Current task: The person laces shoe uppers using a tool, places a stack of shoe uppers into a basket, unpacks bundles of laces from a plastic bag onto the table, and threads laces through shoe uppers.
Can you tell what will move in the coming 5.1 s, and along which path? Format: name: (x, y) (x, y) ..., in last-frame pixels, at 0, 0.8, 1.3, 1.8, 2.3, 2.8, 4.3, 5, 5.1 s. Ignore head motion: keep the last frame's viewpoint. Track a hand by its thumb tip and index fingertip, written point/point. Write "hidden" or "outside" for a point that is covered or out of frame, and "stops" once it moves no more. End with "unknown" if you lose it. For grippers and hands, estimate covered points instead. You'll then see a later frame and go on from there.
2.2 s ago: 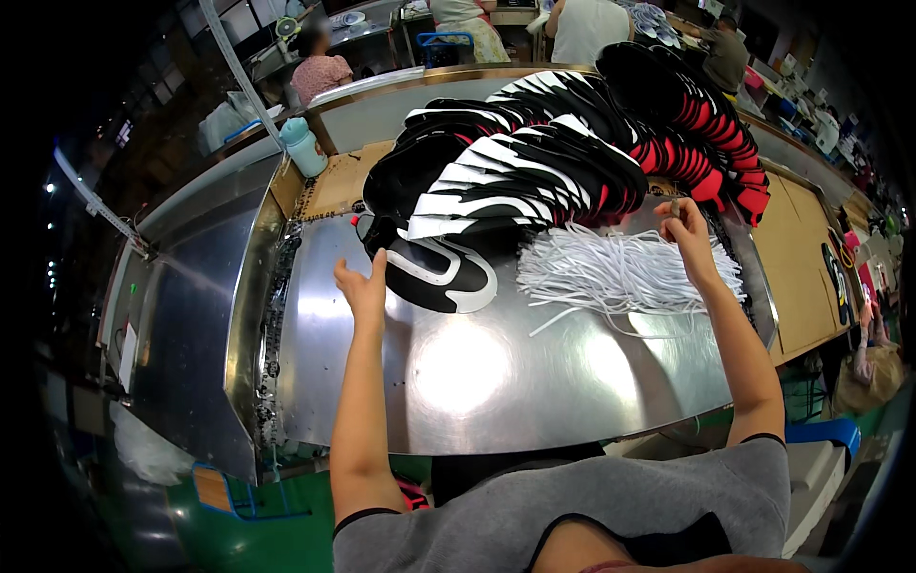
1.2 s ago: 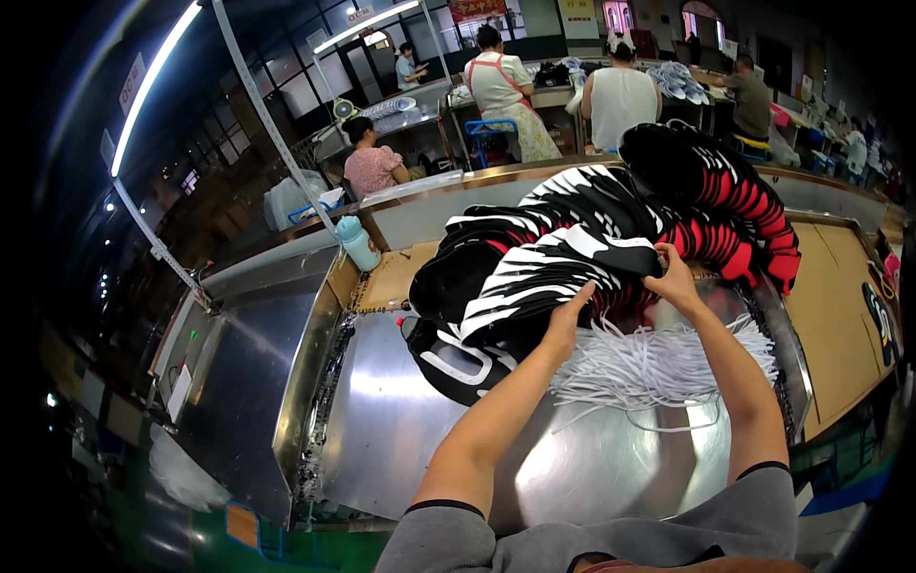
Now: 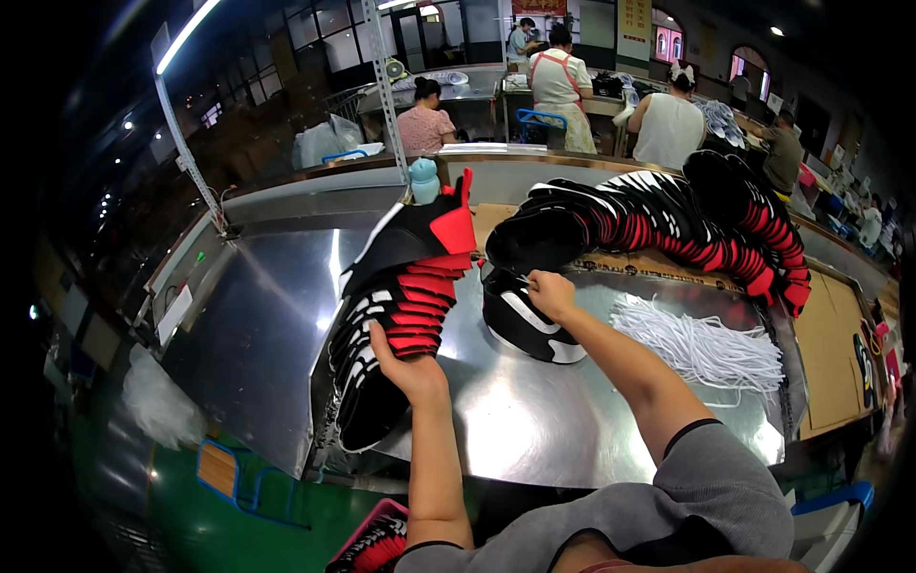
stack of black, white and red shoe uppers: (398, 308) (533, 263) (572, 255) (552, 273) stops
black and white shoe upper with red heel: (530, 321) (694, 319) (603, 368) (576, 403) (578, 431) (553, 456) (557, 405) (566, 413) (564, 413)
white shoelace: hidden hidden hidden hidden (711, 324) (774, 484) (613, 437) (599, 439) (598, 438)
small lacing hook tool with wrapped handle: hidden hidden (638, 335) (691, 319) (729, 305) hidden (627, 415) (615, 425) (614, 424)
left hand: (366, 327)/(380, 302) (571, 266)/(563, 256) (566, 367)/(574, 345) (540, 390)/(550, 378) (527, 446)/(549, 432) (516, 441)/(541, 408) (574, 403)/(582, 415) (589, 413)/(589, 403) (587, 415)/(588, 404)
right hand: (522, 290)/(528, 281) (723, 303)/(727, 292) (618, 335)/(614, 330) (691, 324)/(695, 326) (714, 308)/(711, 309) (826, 411)/(821, 410) (610, 408)/(602, 414) (607, 429)/(611, 421) (612, 426)/(614, 419)

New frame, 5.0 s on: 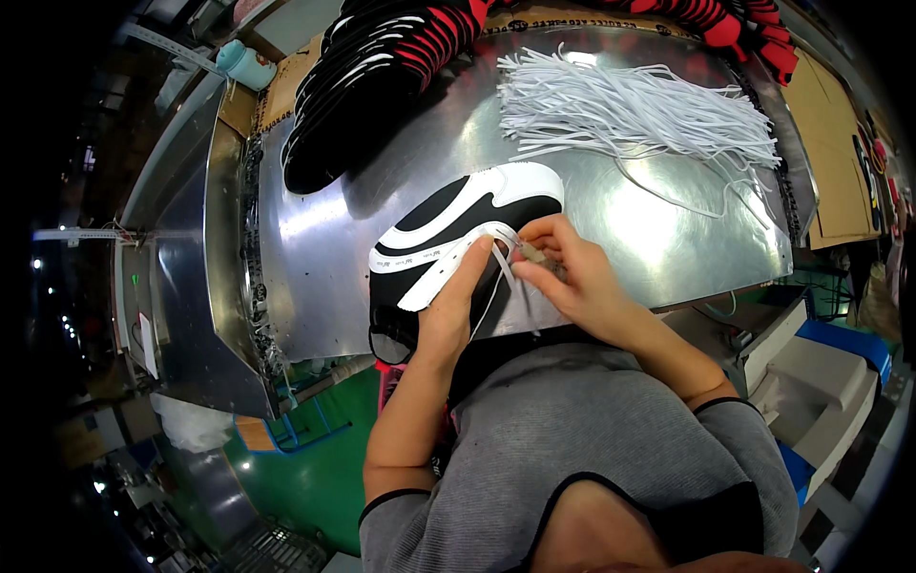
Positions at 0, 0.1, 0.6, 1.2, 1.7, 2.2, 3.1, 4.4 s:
black and white shoe upper with red heel: (455, 251) (454, 252) (454, 264) (467, 221) (454, 232) (393, 173) (474, 250) (479, 254)
white shoelace: (511, 279) (509, 279) (515, 277) (521, 275) (502, 269) (516, 264) (555, 283) (539, 241)
small lacing hook tool with wrapped handle: (531, 252) (528, 251) (555, 213) (582, 175) (538, 254) (639, 350) (542, 234) (545, 271)
left hand: (486, 244)/(485, 225) (486, 246)/(485, 226) (501, 257)/(502, 234) (482, 217)/(487, 233) (489, 264)/(479, 242) (416, 219)/(402, 196) (513, 251)/(497, 258) (498, 275)/(505, 262)
right hand: (519, 262)/(525, 247) (525, 256)/(528, 243) (511, 244)/(510, 237) (542, 199)/(550, 170) (511, 262)/(517, 262) (624, 361)/(622, 352) (539, 244)/(549, 235) (557, 276)/(561, 261)

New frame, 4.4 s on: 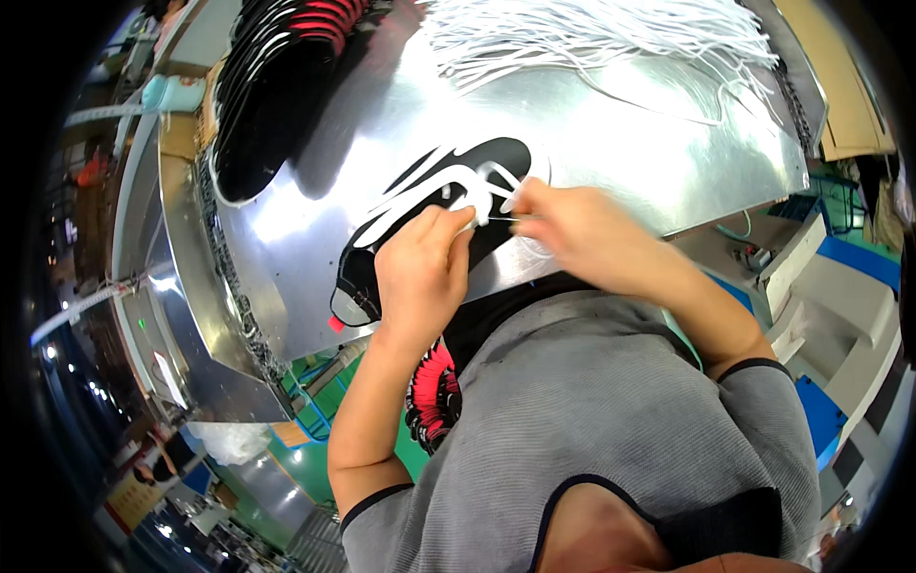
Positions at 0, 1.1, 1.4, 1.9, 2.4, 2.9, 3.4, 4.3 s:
black and white shoe upper with red heel: (432, 218) (431, 229) (437, 238) (445, 222) (447, 194) (449, 183) (444, 209) (450, 228)
white shoelace: (501, 186) (478, 252) (486, 266) (358, 235) (434, 250) (501, 190) (496, 228) (513, 246)
small lacing hook tool with wrapped handle: (515, 219) (541, 168) (548, 178) (567, 137) (572, 130) (524, 150) (496, 171) (524, 204)
left hand: (461, 236)/(464, 220) (450, 215)/(451, 215) (452, 221)/(448, 221) (234, 325)/(231, 326) (388, 292)/(389, 288) (439, 187)/(431, 171) (454, 175)/(473, 219) (480, 209)/(499, 224)
right hand: (530, 223)/(532, 204) (507, 191)/(523, 170) (514, 205)/(530, 184) (529, 169)/(536, 142) (547, 160)/(561, 122) (492, 170)/(486, 166) (475, 185)/(479, 152) (524, 207)/(528, 201)

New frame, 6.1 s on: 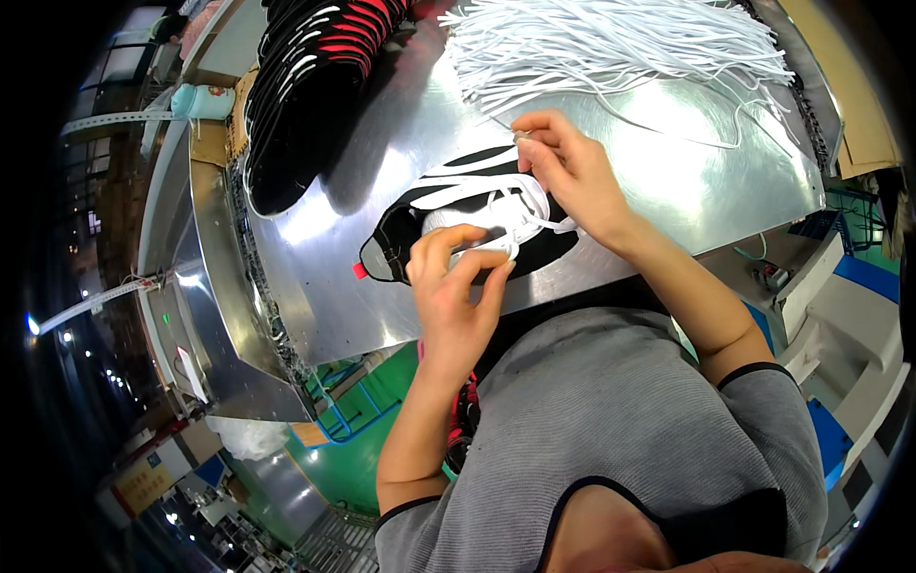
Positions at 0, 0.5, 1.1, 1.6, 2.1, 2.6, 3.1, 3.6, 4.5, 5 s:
black and white shoe upper with red heel: (472, 215) (491, 202) (486, 205) (486, 204) (497, 214) (488, 230) (477, 247) (484, 241) (503, 223) (500, 210)
white shoelace: (522, 222) (525, 205) (527, 206) (528, 203) (531, 219) (528, 267) (519, 243) (517, 247) (543, 224) (541, 209)
small lacing hook tool with wrapped handle: (521, 138) (538, 234) (547, 243) (544, 243) (547, 242) (523, 227) (508, 189) (522, 221) (593, 191) (594, 159)
left hand: (503, 263)/(497, 259) (504, 257)/(496, 247) (505, 237)/(487, 227) (506, 238)/(489, 229) (514, 249)/(506, 241) (504, 277)/(510, 270) (493, 239)/(449, 210) (494, 233)/(463, 211) (490, 219)/(471, 188) (475, 252)/(444, 210)
right hand: (522, 145)/(518, 132) (542, 231)/(527, 239) (553, 252)/(555, 241) (545, 246)/(548, 240) (551, 250)/(556, 227) (517, 246)/(503, 233) (484, 214)/(486, 205) (524, 228)/(528, 217) (589, 205)/(583, 185) (567, 173)/(568, 145)

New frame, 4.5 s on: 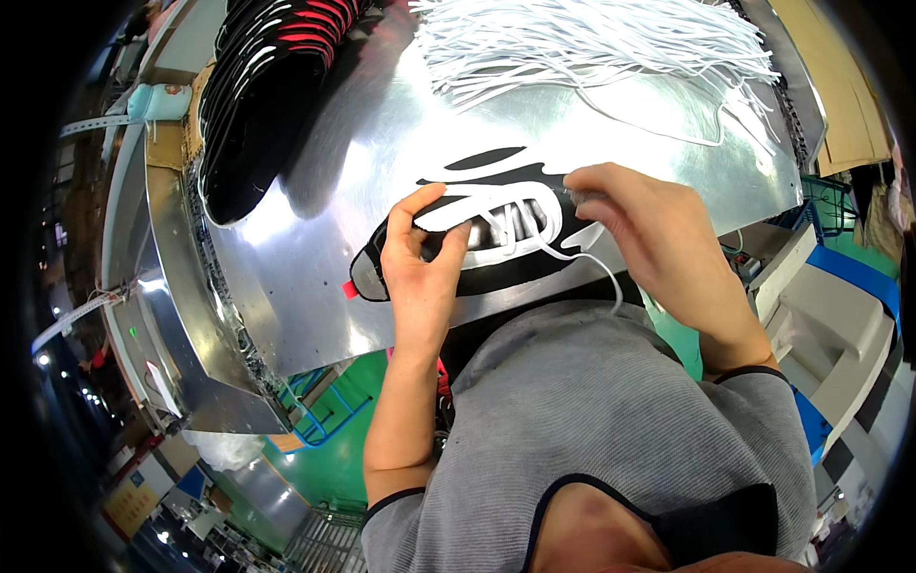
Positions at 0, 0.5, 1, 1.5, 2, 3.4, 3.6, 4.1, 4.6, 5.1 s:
black and white shoe upper with red heel: (479, 226) (478, 214) (481, 216) (466, 225) (467, 220) (451, 170) (469, 201) (464, 205) (469, 205) (475, 201)
white shoelace: (522, 226) (522, 212) (518, 222) (525, 231) (527, 213) (499, 188) (525, 212) (514, 189) (515, 184) (507, 180)
small lacing hook tool with wrapped handle: (581, 196) (579, 159) (573, 298) hidden hidden (575, 289) (598, 306) (546, 176) (542, 178) (575, 211)
left hand: (466, 222)/(445, 189) (452, 260)/(417, 214) (499, 234)/(474, 201) (496, 236)/(487, 220) (494, 231)/(490, 223) (450, 218)/(451, 209) (482, 216)/(482, 210) (517, 243)/(490, 207) (515, 227)/(495, 210) (517, 223)/(494, 212)
right hand: (577, 211)/(571, 189) (550, 173)/(552, 143) (556, 312)/(553, 300) (546, 210)/(538, 204) (546, 201)/(520, 193) (551, 312)/(552, 320) (572, 324)/(572, 310) (516, 182)/(515, 166) (516, 179)/(524, 165) (568, 219)/(574, 192)

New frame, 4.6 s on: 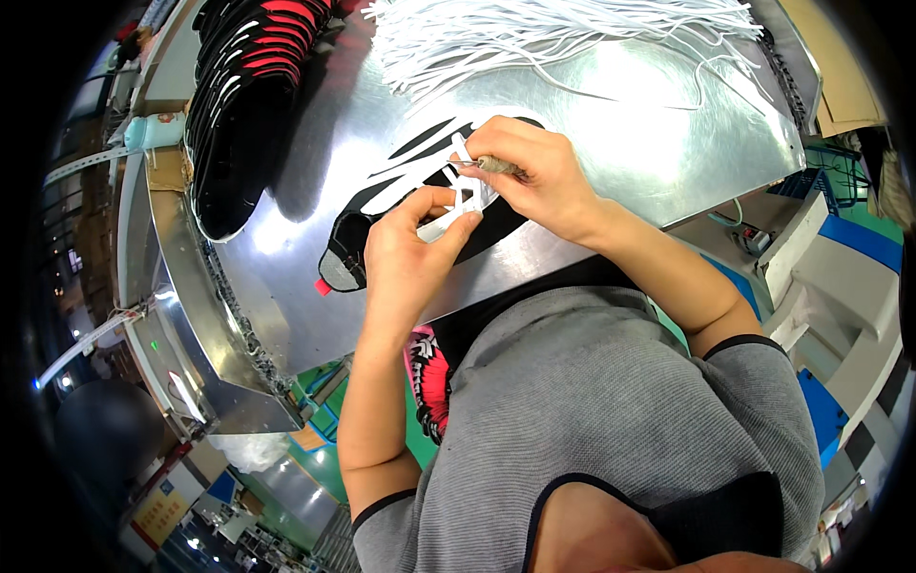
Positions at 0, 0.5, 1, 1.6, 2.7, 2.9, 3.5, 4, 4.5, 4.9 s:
black and white shoe upper with red heel: (429, 201) (435, 196) (439, 205) (426, 239) (437, 238) (435, 235) stops
white shoelace: (467, 175) (464, 171) (476, 169) (485, 270) (446, 228) (449, 249) (470, 240) (460, 238) (460, 215) (454, 229)
small lacing hook tool with wrapped handle: (494, 165) (530, 194) (510, 213) hidden (463, 141) (519, 288) (482, 187) (496, 166) (508, 147) (478, 225)
left hand: (476, 217)/(458, 203) (478, 213)/(456, 204) (479, 223)/(460, 213) (467, 256)/(465, 254) (425, 222)/(403, 186) (409, 216)/(411, 189) (450, 217)/(416, 194) (437, 224)/(417, 183) (448, 237)/(432, 193) (454, 229)/(431, 190)
right hand: (468, 170)/(472, 155) (522, 203)/(528, 174) (513, 219)/(519, 213) (485, 239)/(459, 223) (437, 178)/(436, 166) (508, 331)/(494, 317) (470, 198)/(473, 183) (460, 210)/(451, 184) (475, 155)/(473, 144) (479, 222)/(451, 210)

